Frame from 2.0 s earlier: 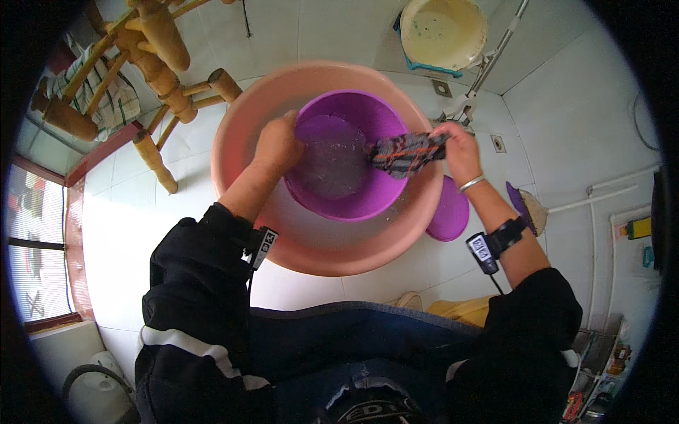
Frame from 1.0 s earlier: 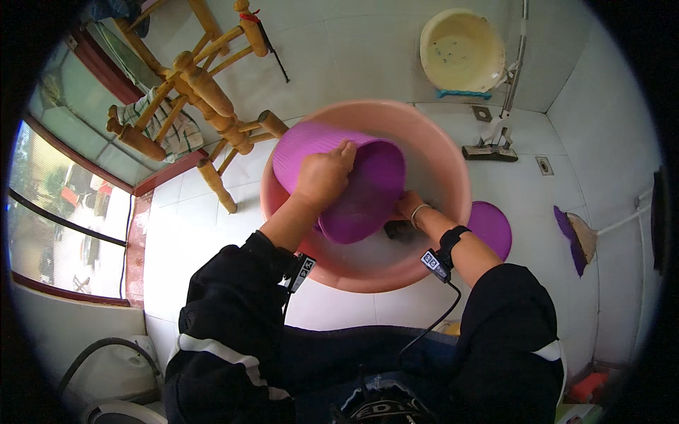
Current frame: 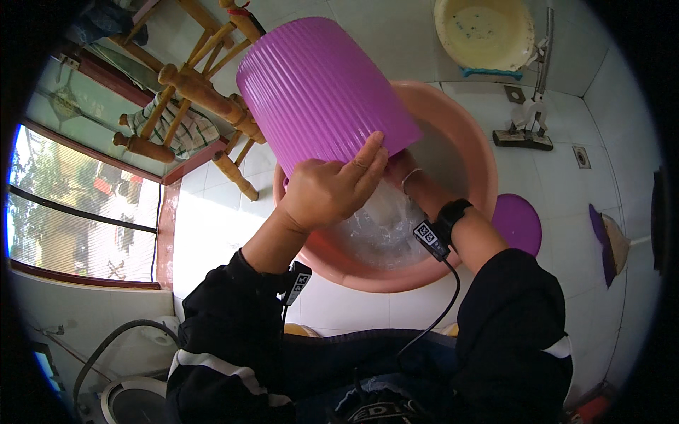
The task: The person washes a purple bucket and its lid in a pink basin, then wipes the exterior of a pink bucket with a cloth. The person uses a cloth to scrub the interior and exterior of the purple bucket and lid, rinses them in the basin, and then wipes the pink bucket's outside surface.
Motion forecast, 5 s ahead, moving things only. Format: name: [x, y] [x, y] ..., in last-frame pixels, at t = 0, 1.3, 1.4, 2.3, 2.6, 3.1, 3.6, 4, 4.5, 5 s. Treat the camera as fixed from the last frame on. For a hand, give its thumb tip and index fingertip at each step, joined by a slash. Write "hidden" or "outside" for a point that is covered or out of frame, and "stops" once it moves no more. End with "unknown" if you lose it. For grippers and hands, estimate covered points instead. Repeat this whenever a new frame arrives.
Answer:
purple ribbed bucket: [327, 101] [344, 88] [344, 89] [330, 79] [343, 93] [367, 115] [378, 121] [381, 121] [390, 127] [392, 121]
left hand: [360, 170]/[378, 152] [389, 206]/[404, 189] [389, 207]/[405, 190] [363, 162]/[391, 145] [338, 141]/[367, 122] [270, 106]/[263, 83] [277, 108]/[271, 81] [281, 104]/[274, 80] [278, 93]/[284, 84] [259, 93]/[268, 91]
right hand: [371, 147]/[367, 143] [399, 134]/[395, 133] [400, 134]/[395, 133] [412, 116]/[405, 115] [417, 118]/[414, 126] [446, 90]/[455, 89] [461, 85]/[471, 86] [464, 83]/[478, 89] [472, 97]/[479, 101] [478, 104]/[479, 118]

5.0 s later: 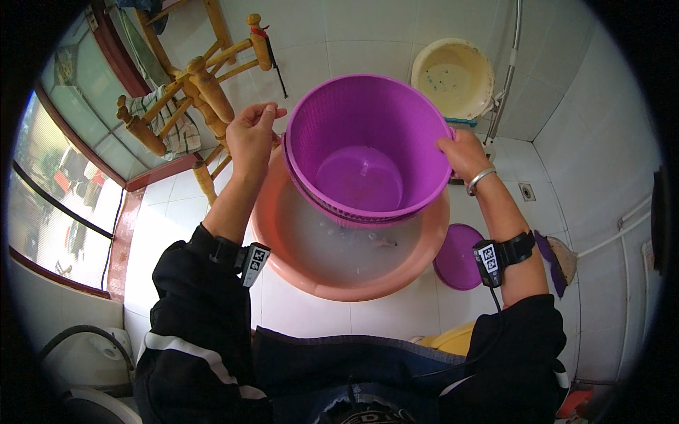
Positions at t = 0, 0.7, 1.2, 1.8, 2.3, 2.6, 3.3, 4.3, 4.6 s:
purple ribbed bucket: [367, 151] [381, 143] [412, 113] [491, 157] [528, 250] [524, 251] [512, 235] stops
round purple lid: [459, 257] [459, 257] [459, 257] [459, 257] [459, 257] [459, 257] [459, 257] [438, 238] [440, 246]
left hand: [272, 104]/[277, 106] [276, 121]/[282, 130] [289, 146]/[287, 163] [293, 166]/[284, 173] [315, 178]/[309, 183] [321, 198]/[312, 197] [321, 195]/[312, 199] [321, 207]/[307, 210] [327, 200]/[316, 203]
right hand: [439, 139]/[438, 151] [449, 140]/[450, 147] [480, 140]/[482, 144] [532, 193]/[530, 198] [547, 281]/[545, 284] [542, 284]/[541, 287] [481, 258]/[486, 249] [426, 274]/[428, 269] [434, 274]/[433, 273]

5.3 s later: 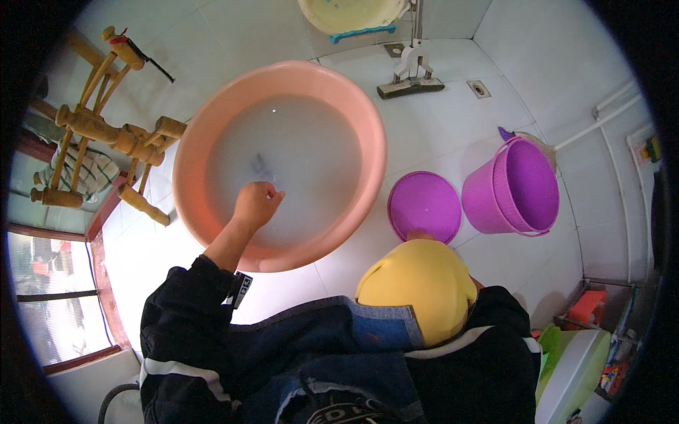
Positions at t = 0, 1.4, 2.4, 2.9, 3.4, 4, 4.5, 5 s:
round purple lid: [424, 209] [363, 90] [215, 162] [246, 180] [260, 184] [260, 187] [265, 181] [260, 169]
dark plaid cloth: [261, 167] [261, 167] [278, 181] [303, 153] [248, 176] [263, 163] [251, 166] [284, 138]
left hand: [281, 194]/[271, 198] [289, 216]/[282, 212] [189, 171]/[180, 151] [229, 188]/[229, 172] [251, 183]/[248, 167] [254, 190]/[253, 167] [243, 167]/[243, 157] [236, 166]/[233, 158]
right hand: [409, 244]/[415, 241] [404, 117]/[394, 105] [301, 200]/[292, 194] [300, 145]/[296, 140] [252, 162]/[241, 159] [267, 144]/[250, 141] [249, 156]/[243, 156] [279, 125]/[265, 114]

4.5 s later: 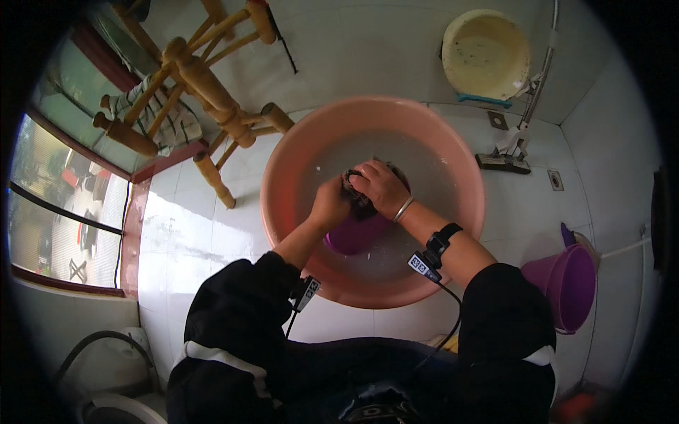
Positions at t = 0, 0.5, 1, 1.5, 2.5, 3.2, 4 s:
round purple lid: [364, 212] [365, 200] [367, 195] [364, 205] [345, 170] [347, 205] [367, 176]
dark plaid cloth: [359, 194] [394, 178] [395, 180] [379, 182] [384, 189] [348, 197] [364, 197]
left hand: [350, 191]/[352, 181] [345, 188]/[344, 179] [345, 181]/[341, 176] [346, 183]/[344, 179] [304, 157]/[308, 155] [327, 181]/[320, 173] [348, 184]/[348, 163]
right hand: [362, 185]/[356, 181] [396, 165]/[385, 149] [406, 157]/[401, 146] [392, 166]/[383, 150] [406, 187]/[400, 166] [353, 207]/[347, 199] [374, 183]/[366, 180]

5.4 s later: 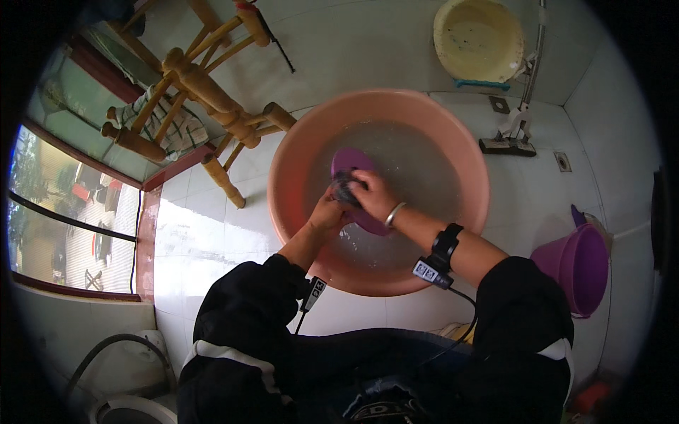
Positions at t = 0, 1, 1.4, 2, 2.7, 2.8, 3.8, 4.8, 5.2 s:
round purple lid: [362, 192] [377, 171] [352, 156] [346, 153] [363, 132] [364, 123] [389, 124] [482, 110] [593, 233]
dark plaid cloth: [346, 190] [411, 147] [356, 190] [409, 209] [411, 176] [414, 185] [420, 207] stops
left hand: [355, 205]/[354, 182] [356, 208]/[361, 180] [341, 184]/[340, 160] [332, 175]/[329, 153] [336, 166]/[337, 139] [335, 159]/[336, 133] [339, 132]/[335, 114] [316, 124]/[317, 149] [333, 138]/[331, 159]
right hand: [352, 184]/[350, 173] [404, 149]/[403, 141] [362, 200]/[360, 187] [406, 201]/[406, 190] [404, 175]/[404, 161] [409, 184]/[408, 168] [434, 115]/[428, 102] [497, 85]/[500, 94] [611, 261]/[602, 260]

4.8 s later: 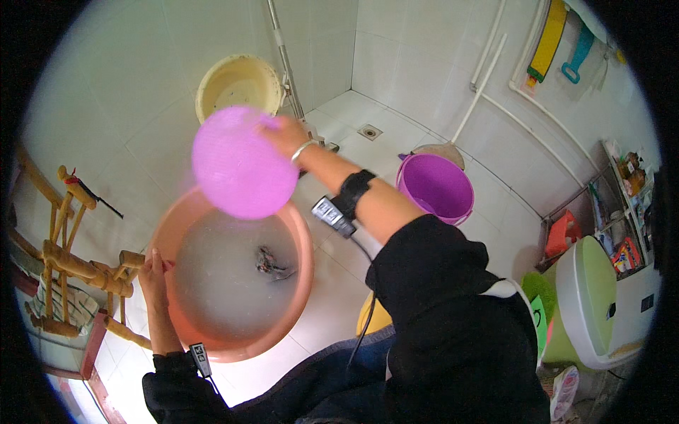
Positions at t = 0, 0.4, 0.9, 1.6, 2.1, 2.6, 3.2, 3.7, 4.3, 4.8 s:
round purple lid: [245, 162] [429, 160] [444, 190] [437, 187] [420, 189] stops
dark plaid cloth: [272, 263] [272, 263] [272, 263] [272, 263] [272, 263] [259, 265] [191, 272] [215, 278] [227, 273] [219, 269]
left hand: [155, 249]/[166, 267] [174, 251]/[182, 267] [181, 248]/[189, 263] [183, 248]/[190, 263] [215, 269]/[214, 280] [216, 281]/[219, 294] [178, 267]/[187, 262] [204, 260]/[214, 262] [242, 298]/[229, 291] [203, 263]/[216, 268]
right hand: [254, 130]/[265, 133] [465, 163]/[459, 169] [476, 193]/[473, 204] [458, 196]/[478, 191] [306, 208]/[299, 200] [255, 284]/[255, 282] [182, 279]/[185, 244] [204, 257]/[209, 261] [279, 281]/[270, 282] [197, 255]/[185, 256]

